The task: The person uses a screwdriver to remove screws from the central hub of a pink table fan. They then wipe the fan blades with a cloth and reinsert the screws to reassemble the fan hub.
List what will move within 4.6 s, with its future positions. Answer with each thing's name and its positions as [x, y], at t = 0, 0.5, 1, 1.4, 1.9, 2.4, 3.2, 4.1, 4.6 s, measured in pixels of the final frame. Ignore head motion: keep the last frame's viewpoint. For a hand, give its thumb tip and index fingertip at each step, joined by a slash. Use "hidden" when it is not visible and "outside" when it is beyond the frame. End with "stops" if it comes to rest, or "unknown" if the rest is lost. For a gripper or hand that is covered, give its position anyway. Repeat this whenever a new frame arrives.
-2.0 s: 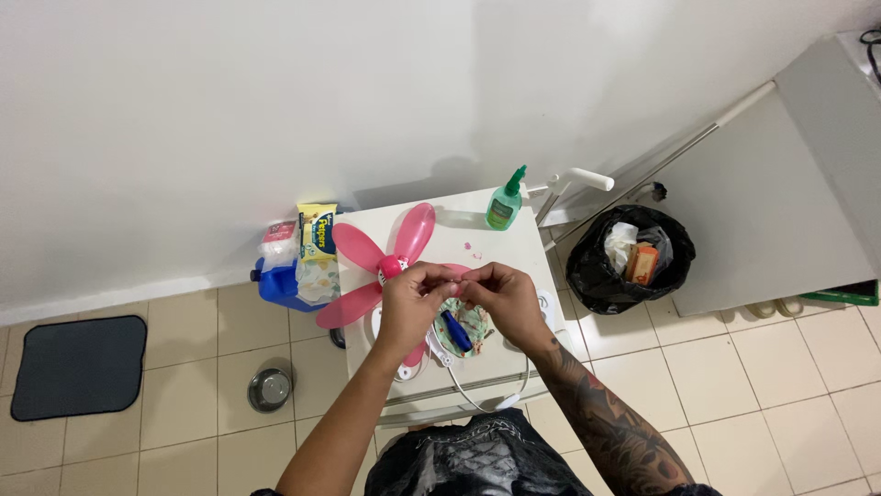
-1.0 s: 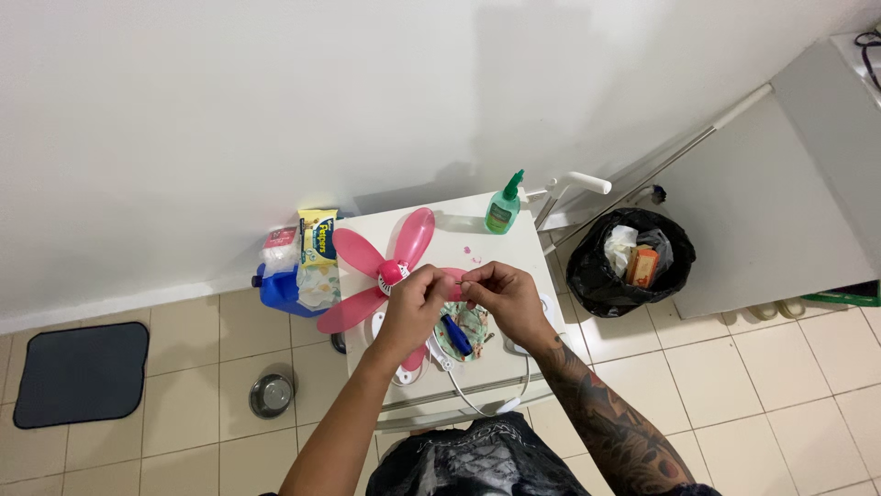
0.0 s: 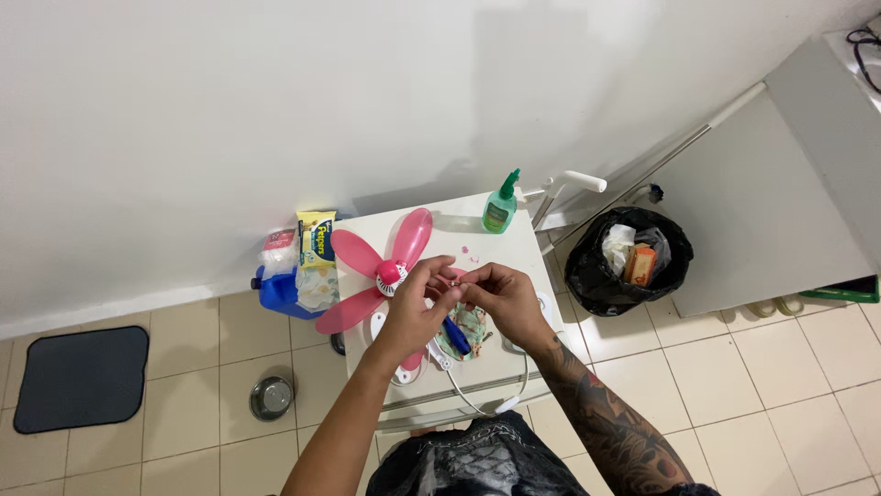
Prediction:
left hand: [458, 293]/[452, 267] [455, 290]/[454, 276] [454, 286]/[453, 279] [457, 292]/[452, 270] [451, 286]/[450, 281] stops

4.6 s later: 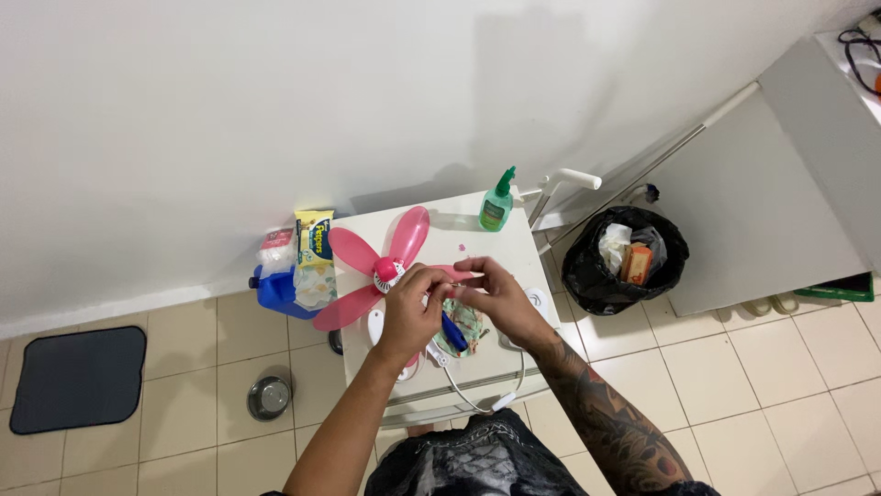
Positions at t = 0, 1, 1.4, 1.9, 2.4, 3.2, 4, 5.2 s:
small white fan fitting with screw: [454, 285] [467, 285] [491, 282] [508, 281] [495, 269] [490, 291] stops
light green patterned cloth: [463, 327] [463, 327] [463, 327] [463, 327] [463, 327] [463, 327] [442, 311] [454, 273]
left hand: [449, 285]/[446, 282] [458, 287]/[455, 282] [473, 285]/[470, 283] [495, 279]/[492, 276] [482, 265]/[482, 264] [471, 266]/[468, 265] [454, 331]/[436, 313] [450, 276]/[453, 268]
right hand: [463, 290]/[458, 273] [472, 289]/[461, 285] [482, 290]/[477, 283] [505, 281]/[497, 289] [535, 291]/[541, 279] [523, 303]/[521, 294] [461, 319]/[464, 313] [473, 271]/[483, 252]

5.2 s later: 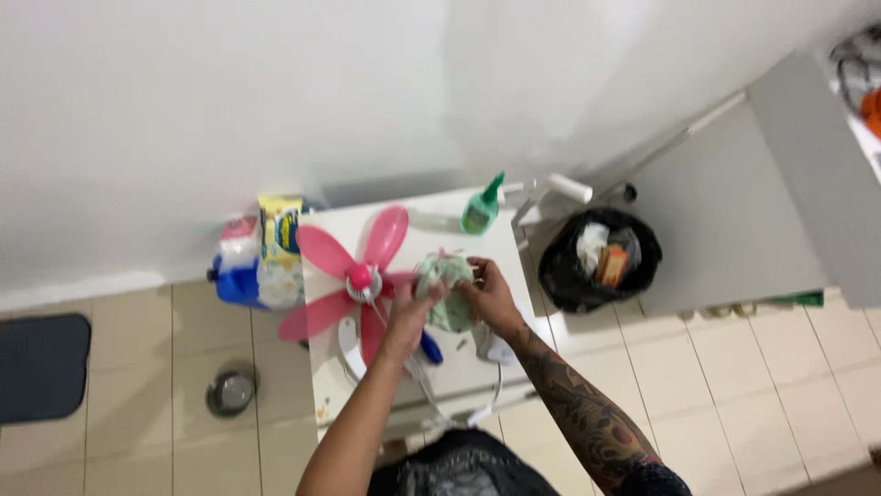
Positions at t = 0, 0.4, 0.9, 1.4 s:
light green patterned cloth: [446, 291] [435, 284] [411, 253] [427, 234]
green spray bottle: [482, 209] [483, 224] [478, 262] [464, 327]
left hand: [439, 289]/[441, 279] [423, 279]/[430, 270] [400, 261]/[408, 243] [413, 235]/[427, 227]
right hand: [462, 283]/[471, 263] [468, 224]/[516, 195] [479, 228]/[487, 201] [435, 278]/[439, 274]

